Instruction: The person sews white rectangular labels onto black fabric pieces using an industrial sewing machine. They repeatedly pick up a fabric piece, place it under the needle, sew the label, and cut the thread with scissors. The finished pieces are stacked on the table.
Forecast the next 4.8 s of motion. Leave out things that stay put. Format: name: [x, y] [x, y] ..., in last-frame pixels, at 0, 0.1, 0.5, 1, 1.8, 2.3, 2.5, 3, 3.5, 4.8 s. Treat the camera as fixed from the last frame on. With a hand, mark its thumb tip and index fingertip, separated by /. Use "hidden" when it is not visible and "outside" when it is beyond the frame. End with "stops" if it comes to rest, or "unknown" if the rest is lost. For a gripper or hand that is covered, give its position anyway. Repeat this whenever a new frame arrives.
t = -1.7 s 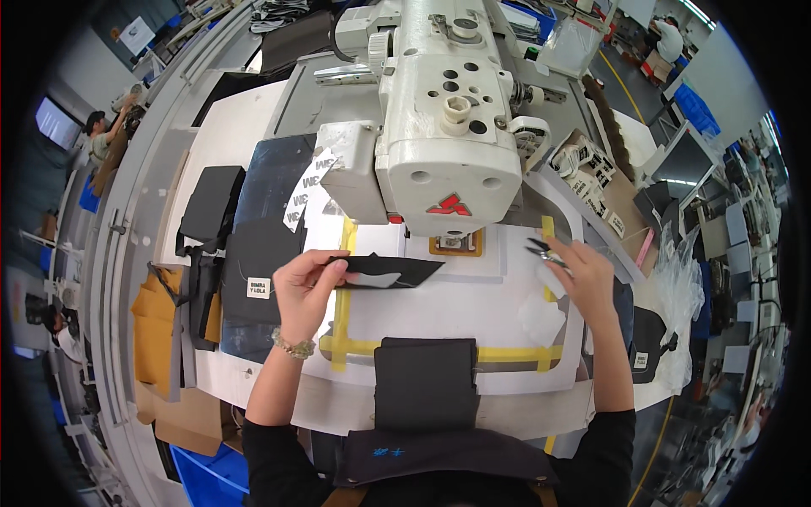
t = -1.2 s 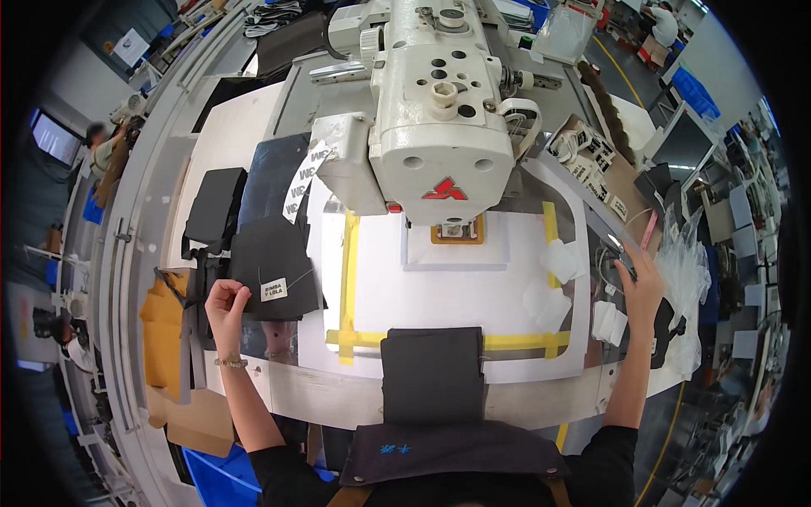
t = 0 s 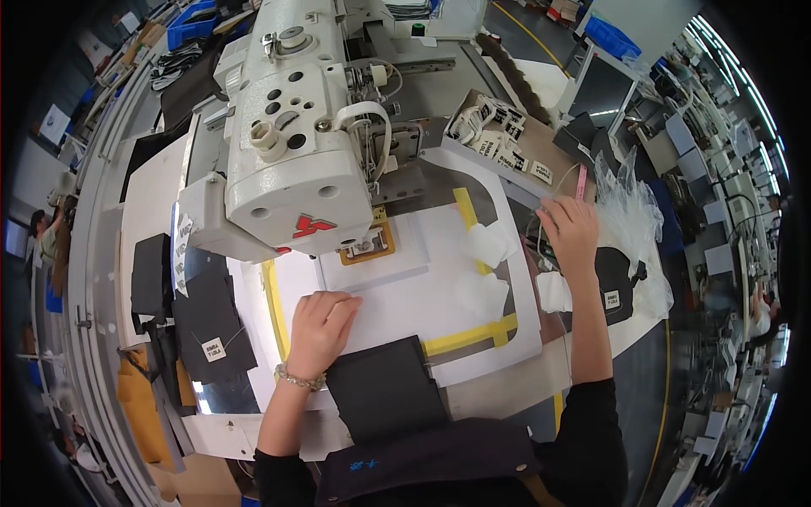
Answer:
translucent white backing sheet: [482, 295] [482, 295] [482, 295] [482, 295] [477, 294] [477, 291] [475, 292] [448, 294] [383, 269] [369, 258]
left hand: [354, 312]/[357, 304] [377, 325]/[381, 318] [393, 354]/[393, 350] [394, 355]/[391, 353] [393, 354]/[392, 351] [408, 349]/[408, 342] [404, 349]/[405, 340] [414, 325]/[407, 296] [375, 307]/[383, 284] [389, 306]/[362, 255]
right hand: [540, 215]/[545, 200] [522, 216]/[523, 202] [487, 261]/[485, 246] [490, 302]/[489, 281] [491, 314]/[500, 309] [493, 300]/[500, 287] [493, 302]/[501, 293] [460, 318]/[465, 314] [404, 265]/[398, 263] [401, 275]/[388, 256]

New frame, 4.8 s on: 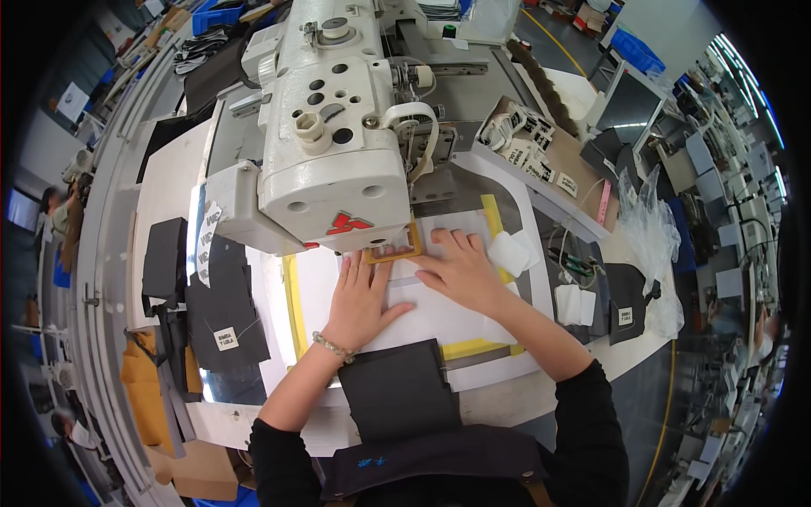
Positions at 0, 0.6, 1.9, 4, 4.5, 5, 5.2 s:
black fabric piece: [399, 390] [399, 390] [409, 390] [470, 246] [409, 248] [398, 259] [398, 259]
left hand: [409, 307]/[386, 254] [417, 306]/[389, 243] [401, 373]/[406, 366] [423, 304]/[432, 294] [374, 295]/[382, 282] [359, 298]/[352, 282] [359, 296]/[353, 286]
right hand: [423, 276]/[412, 256] [424, 278]/[415, 259] [457, 379]/[447, 368] [497, 265]/[501, 206] [452, 275]/[440, 250] [446, 272]/[437, 264] [445, 272]/[435, 265]

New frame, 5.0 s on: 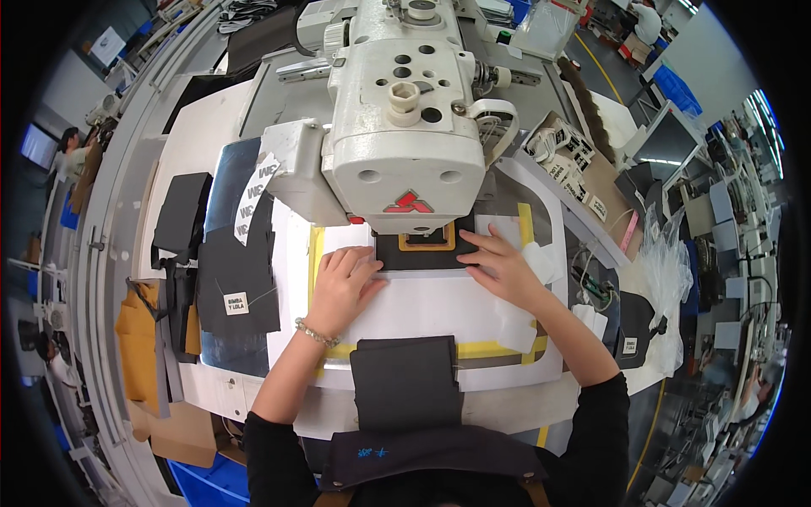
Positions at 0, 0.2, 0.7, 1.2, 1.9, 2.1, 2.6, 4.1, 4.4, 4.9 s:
white rectangular brand label: [597, 208] [597, 208] [597, 208] [597, 208] [597, 208] [597, 208] [595, 205] [433, 275] [425, 243] [422, 240]
left hand: [381, 283]/[377, 266] [381, 282]/[377, 270] [380, 281]/[374, 276] [377, 278]/[373, 277] [370, 278]/[379, 267] [368, 278]/[377, 267] [367, 279]/[374, 267] [411, 285]/[415, 278] [407, 261]/[418, 250] [409, 264]/[418, 247]
right hand: [470, 271]/[464, 262] [469, 272]/[462, 263] [469, 276]/[461, 267] [478, 290]/[472, 273] [478, 296]/[470, 272] [474, 302]/[469, 273] [596, 215]/[599, 204] [429, 296]/[440, 267] [436, 259]/[431, 251] [436, 255]/[428, 245]

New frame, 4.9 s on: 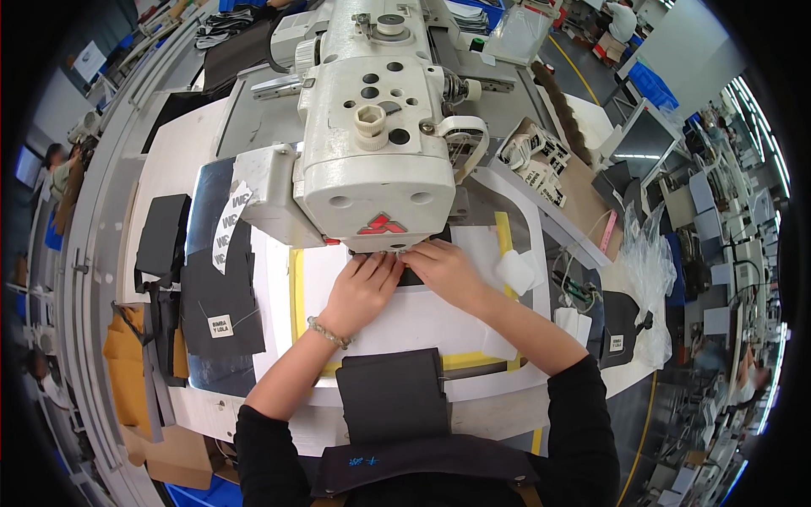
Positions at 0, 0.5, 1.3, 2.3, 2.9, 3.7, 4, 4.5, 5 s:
white rectangular brand label: [400, 255] [405, 253] [400, 256] [400, 257] [399, 257] hidden hidden [375, 260] [390, 259]
left hand: [389, 278]/[397, 262] [403, 297]/[402, 264] [390, 293]/[369, 249] [391, 292]/[370, 248] [388, 294]/[367, 251] [384, 280]/[363, 241] [385, 280]/[363, 240] [352, 287]/[350, 259] [365, 280]/[380, 265]
right hand: [415, 269]/[408, 259] [425, 293]/[414, 262] [413, 289]/[397, 257] [423, 282]/[404, 259] [423, 282]/[403, 261] [416, 268]/[401, 247] [429, 273]/[415, 250] [410, 296]/[397, 274] [411, 296]/[402, 272]

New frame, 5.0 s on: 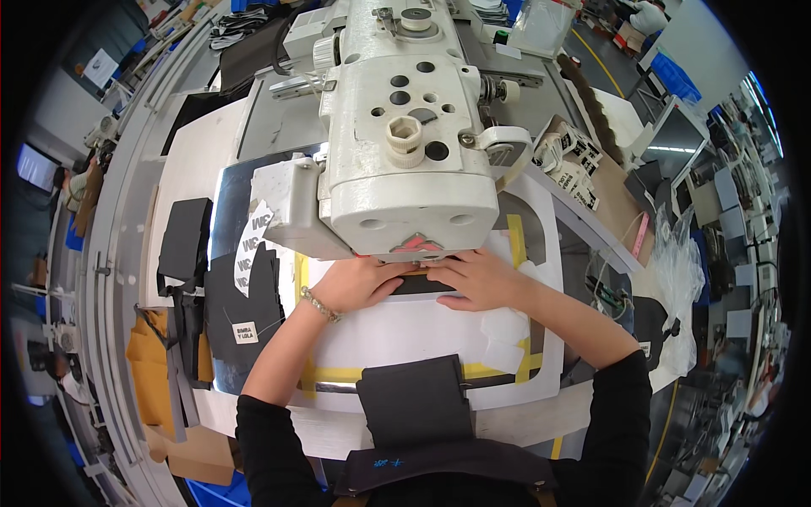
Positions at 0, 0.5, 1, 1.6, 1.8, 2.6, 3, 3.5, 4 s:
black fabric piece: [416, 279] [416, 279] [416, 279] [416, 279] [416, 279] [416, 279] [416, 279] [443, 270] [437, 268]
left hand: [394, 284]/[409, 269] [395, 279]/[403, 266] [398, 280]/[412, 265] [396, 281]/[410, 265] [398, 281]/[412, 266] [384, 261]/[386, 251] [388, 262]/[393, 252] [378, 285]/[388, 267] [388, 290]/[398, 276]
right hand: [441, 302]/[432, 276] [440, 299]/[436, 276] [438, 299]/[436, 278] [468, 320]/[476, 310] [477, 343]/[487, 336] [473, 385]/[484, 378] [469, 387]/[477, 377] [494, 301]/[490, 289] [487, 282]/[476, 272]

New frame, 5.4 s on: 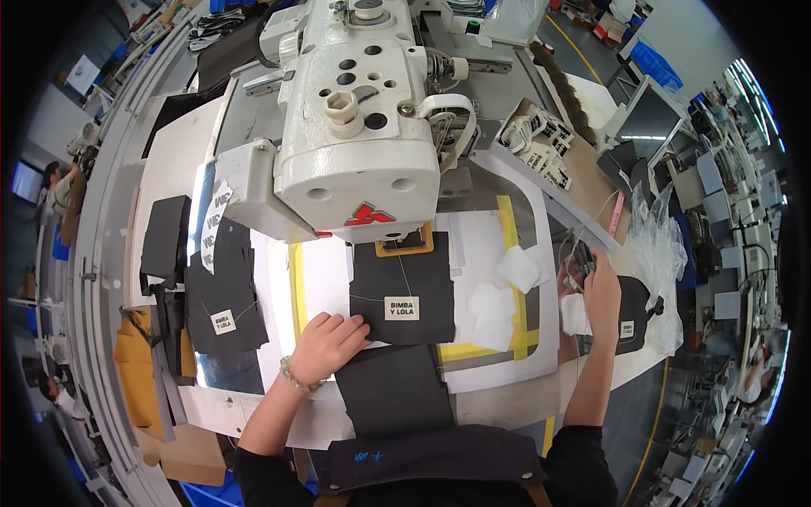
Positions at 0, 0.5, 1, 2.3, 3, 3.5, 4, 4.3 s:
black fabric piece: [402, 292] [403, 290] [372, 309] [365, 327] [322, 288] [240, 286] [232, 295] [229, 299]
thread snips: [583, 260] [637, 250] [452, 271] [396, 268] [501, 249] [563, 244] [579, 252] [578, 255]
white rectangular brand label: [402, 308] [402, 308] [386, 322] [385, 339] [306, 313] [244, 289] [232, 310] [228, 313]
left hand: [362, 342]/[364, 329] [364, 337]/[365, 325] [369, 373]/[377, 371] [386, 391]/[400, 381] [284, 273]/[283, 267] [199, 316]/[203, 311] [200, 319]/[190, 310] [200, 311]/[187, 302]
right hand: [592, 273]/[593, 256] [630, 257]/[640, 231] [479, 276]/[453, 258] [416, 271]/[397, 261] [504, 256]/[500, 235] [560, 252]/[565, 229] [579, 258]/[585, 240] [573, 262]/[582, 245]

